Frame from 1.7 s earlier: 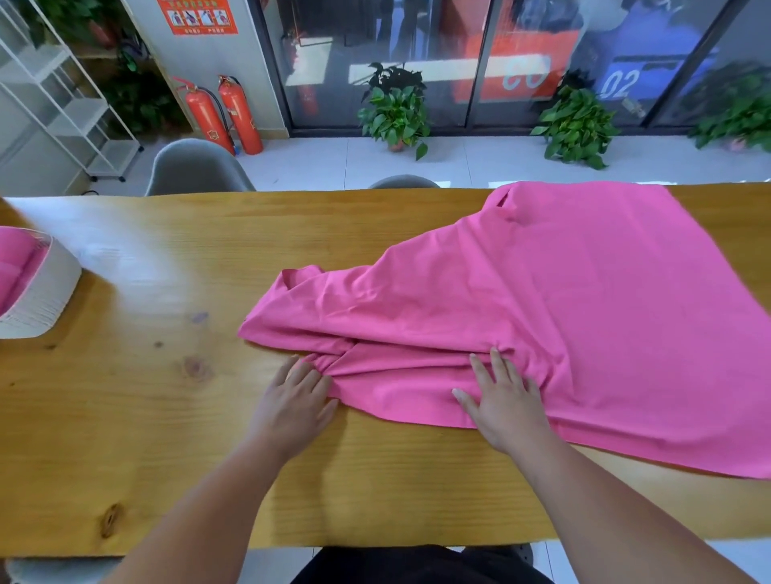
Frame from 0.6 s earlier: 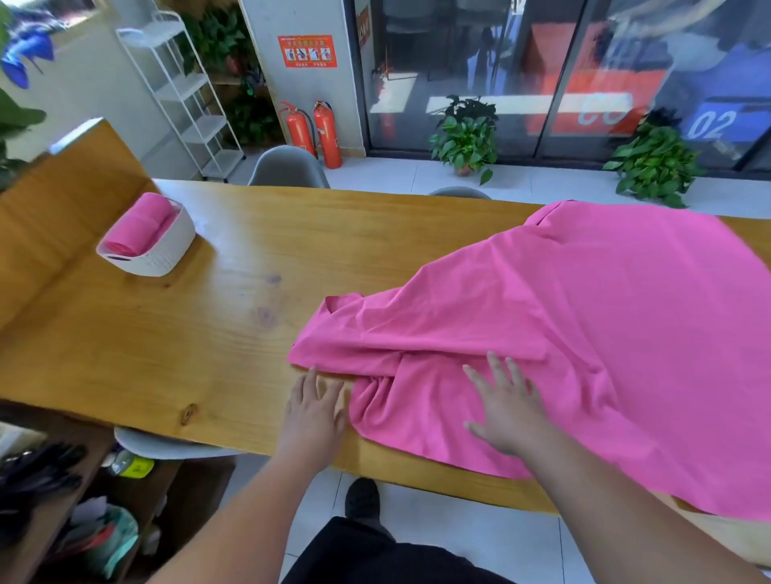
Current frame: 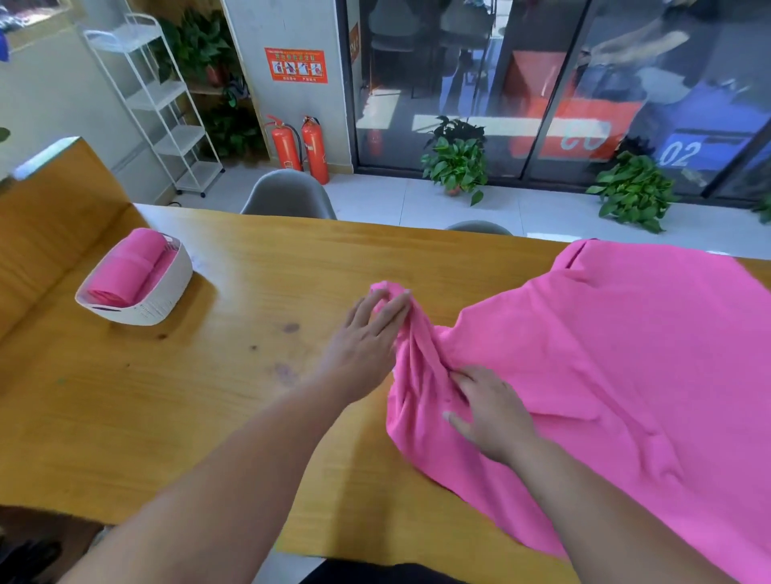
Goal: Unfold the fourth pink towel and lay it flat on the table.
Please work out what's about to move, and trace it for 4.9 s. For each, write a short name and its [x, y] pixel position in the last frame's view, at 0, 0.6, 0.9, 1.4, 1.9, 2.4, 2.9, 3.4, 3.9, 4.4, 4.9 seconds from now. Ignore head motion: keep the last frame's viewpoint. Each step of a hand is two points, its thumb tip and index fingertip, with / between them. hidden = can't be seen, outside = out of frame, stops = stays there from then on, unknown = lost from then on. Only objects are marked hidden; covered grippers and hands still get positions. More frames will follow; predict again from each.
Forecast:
large pink towel: [614, 388] [591, 389] [566, 390] [544, 398] [550, 421] [525, 432] [493, 430] [479, 431] [484, 430] [534, 412] [567, 390]
left hand: [394, 344]/[403, 304] [377, 409]/[379, 381] [342, 406]/[336, 398] [294, 437]/[285, 445] [278, 508]/[285, 488] [228, 479]/[221, 437] [246, 432]/[253, 407] [208, 471]/[219, 435] [256, 432]/[269, 405] [373, 346]/[366, 315] [435, 386]/[436, 380]
right hand: [444, 411]/[450, 372] [478, 421]/[514, 385] [462, 431]/[486, 376] [419, 473]/[421, 440] [429, 515]/[439, 510] [366, 535]/[363, 485] [347, 503]/[362, 468] [337, 499]/[360, 488] [330, 492]/[349, 487] [457, 412]/[464, 397] [487, 334]/[486, 317]

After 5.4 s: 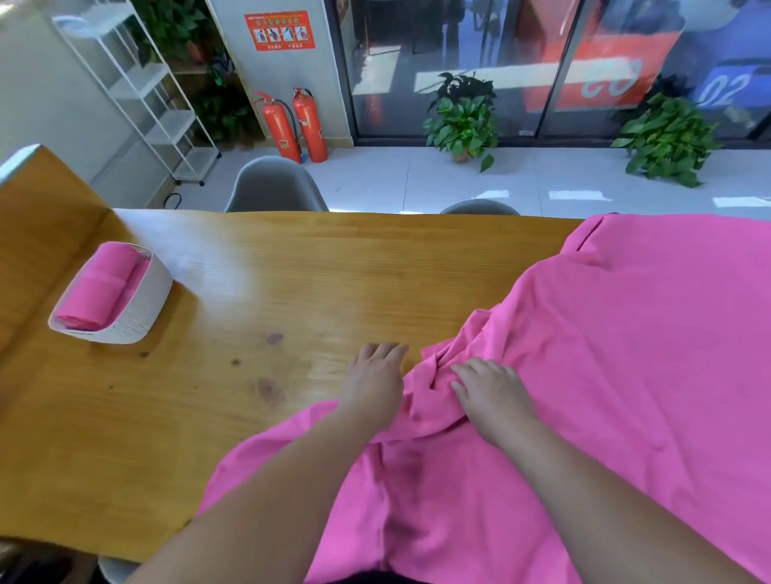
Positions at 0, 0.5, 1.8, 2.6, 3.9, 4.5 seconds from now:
large pink towel: [566, 409] [559, 380] [372, 275] [333, 270] [389, 344] [448, 381]
left hand: [391, 375]/[404, 346] [393, 346]/[397, 322] [258, 250]/[247, 225] [241, 233]/[231, 215] [229, 411]/[214, 379] [213, 482]/[196, 451]
right hand: [455, 381]/[454, 370] [451, 364]/[453, 349] [281, 263]/[291, 236] [280, 230]/[291, 215] [343, 411]/[367, 375] [397, 529]/[411, 466]

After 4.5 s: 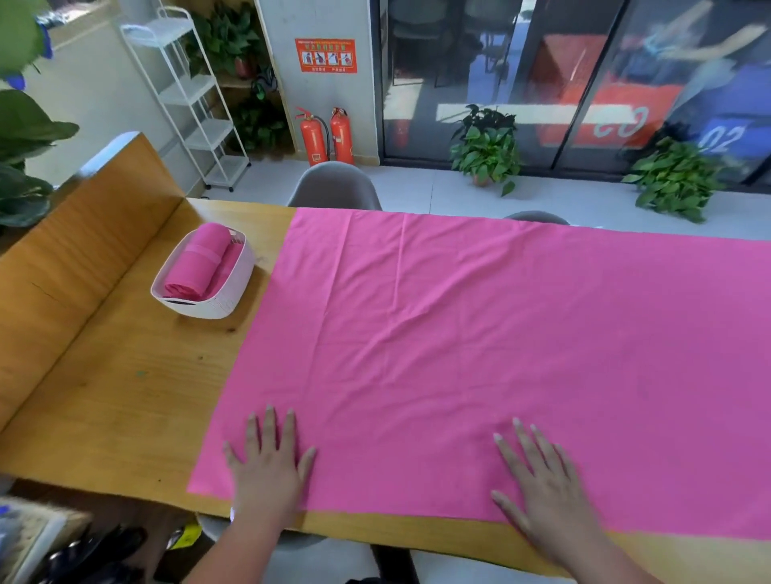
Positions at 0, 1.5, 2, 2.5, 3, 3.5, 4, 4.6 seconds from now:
large pink towel: [542, 361] [566, 360] [622, 361] [767, 411] outside outside outside [706, 446]
left hand: [311, 451]/[287, 423] [704, 486]/[695, 438] [761, 493]/[740, 445] outside outside outside outside/[739, 541] outside/[546, 539]
right hand: [498, 498]/[503, 442] outside outside outside outside outside outside [735, 564]/[722, 502]

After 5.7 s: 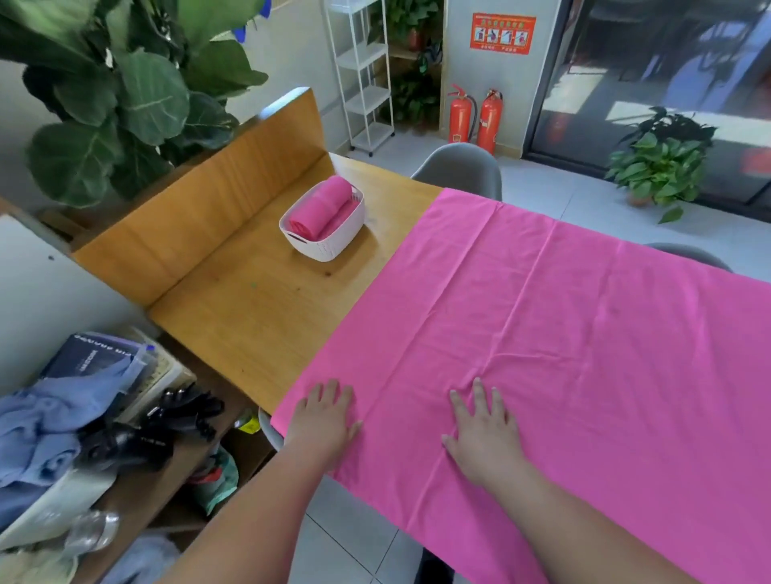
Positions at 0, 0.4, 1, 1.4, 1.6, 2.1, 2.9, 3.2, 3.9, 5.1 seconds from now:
large pink towel: [578, 379] [604, 389] [517, 378] [517, 378] [517, 378] [498, 379] [508, 381] [555, 407] outside outside
left hand: [360, 417]/[348, 382] [391, 351]/[393, 319] [348, 332]/[362, 306] [340, 310]/[356, 283] [340, 307]/[355, 282] [366, 287]/[370, 271] [377, 262]/[393, 249] [424, 246]/[431, 226] [665, 264]/[635, 244] outside
right hand: [445, 426]/[459, 380] [438, 411]/[456, 375] [371, 403]/[405, 382] [313, 345]/[356, 322] [310, 355]/[348, 328] [334, 354]/[348, 322] [318, 332]/[347, 314] [315, 301]/[382, 302] [560, 443]/[671, 438] outside

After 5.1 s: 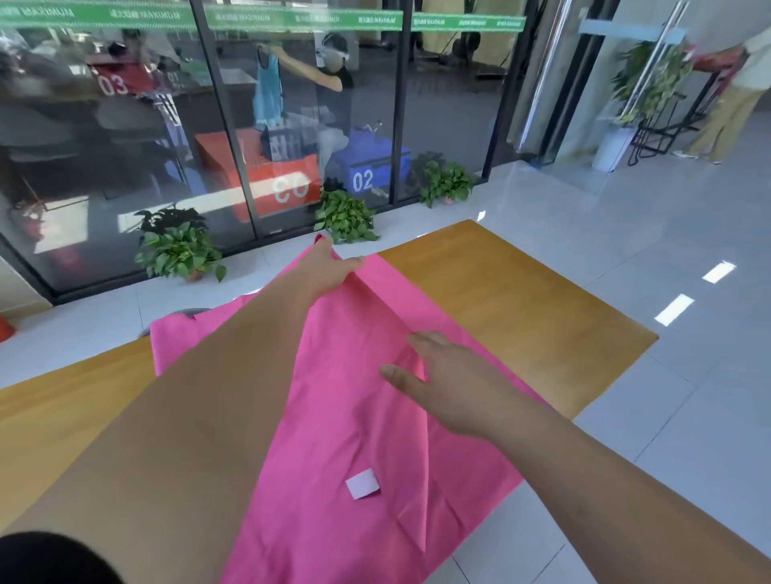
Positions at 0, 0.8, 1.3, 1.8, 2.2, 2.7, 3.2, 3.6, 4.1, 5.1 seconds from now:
large pink towel: [349, 403] [414, 345] [399, 363] [382, 376] [409, 390] [447, 381] [446, 388] [435, 387] [443, 388] [464, 389]
left hand: [363, 256]/[330, 237] [442, 270]/[410, 256] [454, 392]/[439, 379] [527, 405]/[520, 412] [506, 478]/[482, 454] [461, 518]/[460, 502] [466, 540]/[470, 540] [463, 510]/[465, 526] [463, 520]/[468, 531] [459, 525]/[461, 533]
right hand: [384, 365]/[409, 327] [504, 311]/[491, 314] [505, 354]/[497, 353] [540, 386]/[531, 389] [544, 413]/[539, 405] [566, 398]/[563, 390] [568, 426]/[569, 429] [569, 427]/[570, 423] [563, 419]/[563, 430] [566, 390]/[562, 398]

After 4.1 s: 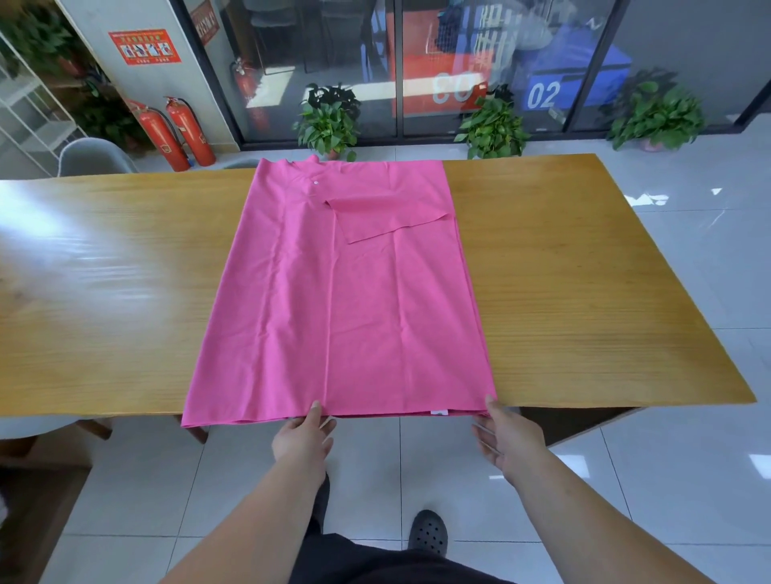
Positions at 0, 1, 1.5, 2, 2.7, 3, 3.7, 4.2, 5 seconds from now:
large pink towel: [346, 287] [346, 291] [359, 294] [353, 293] [333, 293] [328, 291] [322, 294] [319, 295] [328, 301]
left hand: [319, 407]/[319, 417] [312, 407]/[316, 416] [313, 424]/[312, 427] [267, 427]/[264, 425] [195, 420]/[191, 407] [186, 414]/[183, 405] [139, 374]/[130, 371] [129, 386]/[133, 382] [158, 408]/[169, 402]
right hand: [486, 396]/[482, 407] [481, 358]/[472, 364] [507, 415]/[502, 416] [414, 412]/[404, 405] [351, 407]/[344, 395] [353, 402]/[345, 390] [353, 397]/[352, 382] [355, 411]/[352, 397] [352, 423]/[349, 408]

